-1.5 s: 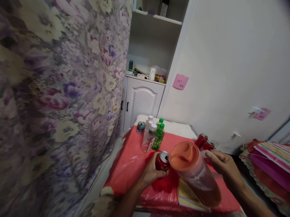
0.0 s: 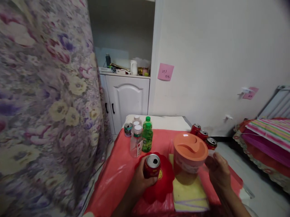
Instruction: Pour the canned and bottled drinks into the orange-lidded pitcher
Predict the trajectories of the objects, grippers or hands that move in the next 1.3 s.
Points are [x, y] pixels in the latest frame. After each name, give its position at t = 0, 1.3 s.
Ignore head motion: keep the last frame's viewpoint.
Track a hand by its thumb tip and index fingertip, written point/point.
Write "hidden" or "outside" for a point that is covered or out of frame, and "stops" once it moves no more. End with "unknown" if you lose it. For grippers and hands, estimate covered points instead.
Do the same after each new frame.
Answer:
red soda can: [152, 166] [158, 169]
left hand: [157, 179]/[153, 158] [163, 182]/[157, 159]
right hand: [214, 154]/[213, 162] [175, 202]/[176, 184]

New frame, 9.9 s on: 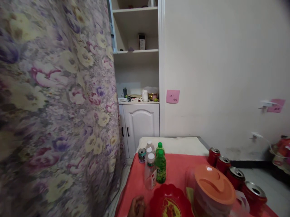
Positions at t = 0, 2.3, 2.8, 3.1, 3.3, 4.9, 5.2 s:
teal soda can: [142, 156] [158, 201] [170, 193] [168, 199] [169, 200] [167, 203] [166, 203]

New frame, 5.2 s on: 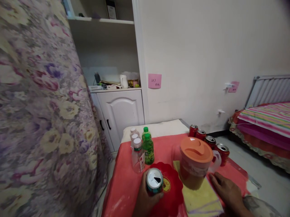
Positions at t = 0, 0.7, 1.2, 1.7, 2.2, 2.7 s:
orange-lidded pitcher: [195, 162] [195, 162] [193, 161] [186, 162] [187, 171] [188, 183]
left hand: [163, 193]/[153, 171] [164, 186]/[154, 168] [162, 189]/[152, 169] [162, 188]/[154, 168] [161, 191]/[154, 169] [161, 196]/[153, 170]
right hand: [211, 175]/[212, 180] [224, 160]/[217, 164] [215, 150]/[218, 163] [205, 150]/[209, 161] unknown

